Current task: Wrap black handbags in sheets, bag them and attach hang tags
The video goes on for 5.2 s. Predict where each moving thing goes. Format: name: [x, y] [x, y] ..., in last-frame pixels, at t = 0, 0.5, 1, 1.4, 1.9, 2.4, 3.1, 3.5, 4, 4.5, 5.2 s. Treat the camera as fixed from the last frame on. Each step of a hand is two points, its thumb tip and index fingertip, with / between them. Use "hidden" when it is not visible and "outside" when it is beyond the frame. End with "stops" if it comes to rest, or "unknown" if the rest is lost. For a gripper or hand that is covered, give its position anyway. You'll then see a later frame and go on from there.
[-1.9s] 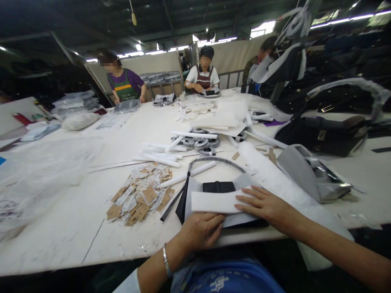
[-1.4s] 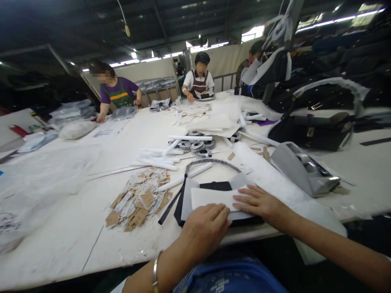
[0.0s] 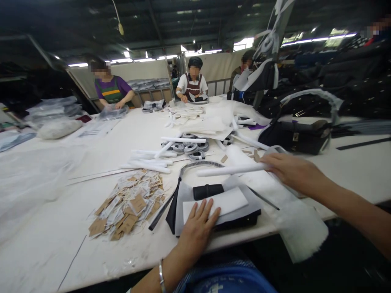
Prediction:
black handbag with sheet lining: [211, 199] [212, 201] [212, 200] [212, 198] [212, 200] [204, 196] [201, 184] [201, 187] [200, 187] [199, 188] [206, 193]
white rectangular foam pad: [215, 205] [215, 203] [215, 206] [214, 205] [214, 206] [198, 198] [186, 187] [187, 187] [184, 188] [195, 187] [211, 197]
white foam tube: [233, 169] [231, 230] hidden hidden hidden hidden [209, 187] [213, 188] [211, 184] [221, 191] hidden
translucent white wrapping strip: hidden hidden hidden hidden hidden hidden [249, 183] [273, 206] [244, 212] [237, 223] [217, 166]
left hand: [211, 222]/[220, 209] [216, 226]/[219, 206] [211, 221]/[221, 208] [221, 220]/[229, 207] [216, 218]/[231, 207] [209, 215]/[213, 197] [192, 201]/[195, 183] [193, 200]/[198, 181] [193, 201]/[196, 180] [197, 200]/[208, 184] [226, 210]/[230, 200]
right hand: [266, 166]/[260, 163] [263, 231]/[247, 221] [248, 220]/[236, 210] [254, 224]/[241, 215] [253, 225]/[247, 215] [242, 212]/[236, 201] [221, 170]/[218, 162] [256, 191]/[251, 185] [232, 201]/[226, 194] [217, 196]/[215, 190] [206, 165]/[207, 162]

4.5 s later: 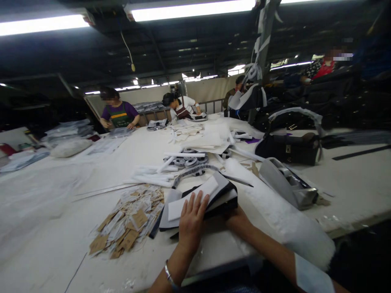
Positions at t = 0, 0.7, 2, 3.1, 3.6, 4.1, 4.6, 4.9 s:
black handbag with sheet lining: [199, 199] [205, 205] [205, 206] stops
white rectangular foam pad: [194, 199] [210, 209] [208, 211] [209, 210] [209, 213] stops
translucent white wrapping strip: [237, 236] [216, 179] [223, 190] [239, 226] [237, 222] [233, 212] [233, 217] [235, 222]
left hand: [197, 213]/[207, 195] [225, 223]/[228, 211] [221, 225]/[226, 213] [223, 229]/[232, 217] [224, 227]/[229, 217] [223, 229]/[230, 218] [215, 229]/[228, 215] [215, 230]/[228, 215]
right hand: [216, 207]/[214, 202] [205, 177]/[206, 175] [229, 190]/[224, 190] [247, 232]/[234, 221] [215, 199]/[210, 197] [230, 204]/[222, 199] [244, 225]/[235, 224] [249, 232]/[237, 230]

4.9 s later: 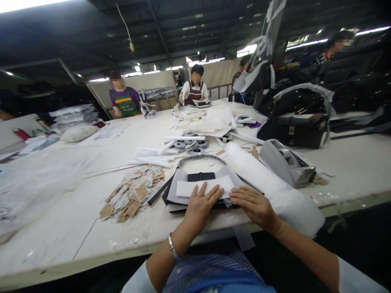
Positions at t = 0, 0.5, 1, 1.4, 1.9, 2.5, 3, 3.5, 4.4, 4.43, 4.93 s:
translucent white wrapping strip: [228, 195] [226, 192] [228, 192] [227, 193] [242, 232] [243, 228] [228, 191] stops
left hand: [210, 203]/[223, 190] [213, 210]/[224, 190] [222, 200]/[224, 192] [221, 200]/[224, 192] [220, 200]/[224, 192] [221, 200]/[225, 193] [221, 198]/[224, 192] [218, 199]/[224, 193] [218, 206]/[227, 192] stops
right hand: [241, 203]/[230, 201] [233, 196]/[229, 197] [234, 198]/[229, 198] [238, 201]/[230, 197] [250, 235]/[234, 228] [253, 227]/[233, 227] [223, 181]/[221, 184] [222, 183]/[223, 184] [248, 165]/[246, 162] [258, 163]/[256, 160] [293, 155]/[295, 159]

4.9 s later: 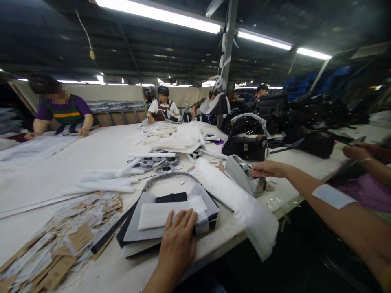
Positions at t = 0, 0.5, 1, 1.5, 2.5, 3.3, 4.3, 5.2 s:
left hand: [188, 234]/[198, 214] [187, 234]/[198, 214] [188, 233]/[198, 214] [188, 233]/[198, 214] [195, 231]/[198, 217] [196, 229]/[198, 216] [196, 235]/[198, 215] [148, 240]/[160, 221]

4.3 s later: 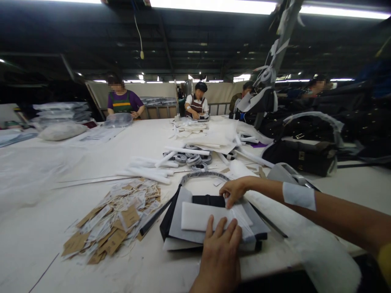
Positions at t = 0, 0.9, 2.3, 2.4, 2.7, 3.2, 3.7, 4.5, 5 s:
black handbag with sheet lining: [211, 211] [210, 212] [200, 202] [201, 202] [203, 200] [225, 220] [233, 231] [242, 236] [245, 226]
white rectangular foam pad: [215, 217] [212, 219] [197, 195] [198, 196] [201, 193] [229, 224] [239, 241] [252, 246] [258, 240]
translucent white wrapping strip: [242, 222] [242, 220] [222, 187] [223, 188] [227, 186] [260, 223] [279, 260] [284, 250] [287, 244]
translucent white wrapping strip: hidden hidden [264, 226] [251, 220] [228, 228] outside [209, 194] [211, 204] [213, 234]
left hand: [241, 252]/[244, 229] [188, 239]/[200, 224] [182, 227]/[186, 205] [183, 227]/[187, 205] [184, 226]/[190, 205] [205, 249]/[219, 238] [210, 261]/[225, 254] [235, 271]/[247, 260] [238, 270]/[242, 258]
right hand: [230, 211]/[222, 200] [243, 241]/[233, 223] [255, 242]/[255, 221] [240, 245]/[240, 223] [208, 252]/[210, 226] [256, 261]/[244, 261] [212, 186]/[214, 183] [210, 189]/[208, 187] [224, 252]/[210, 250]

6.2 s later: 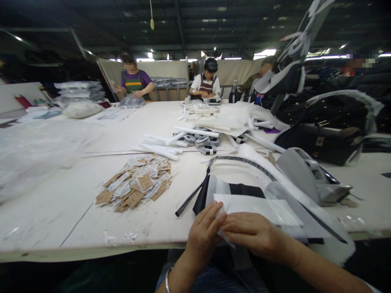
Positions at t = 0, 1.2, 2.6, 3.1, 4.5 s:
white rectangular foam pad: [257, 209] [247, 204] [249, 200] stops
translucent white wrapping strip: [285, 214] [287, 219] [281, 205] stops
translucent white wrapping strip: [222, 221] [222, 208] [227, 252] [233, 259] [233, 262]
left hand: [226, 231]/[224, 213] [224, 229]/[233, 218] [226, 226]/[231, 214] stops
right hand: [232, 240]/[219, 238] [215, 182]/[212, 185] [237, 292]/[219, 281] outside [232, 225]/[230, 222]

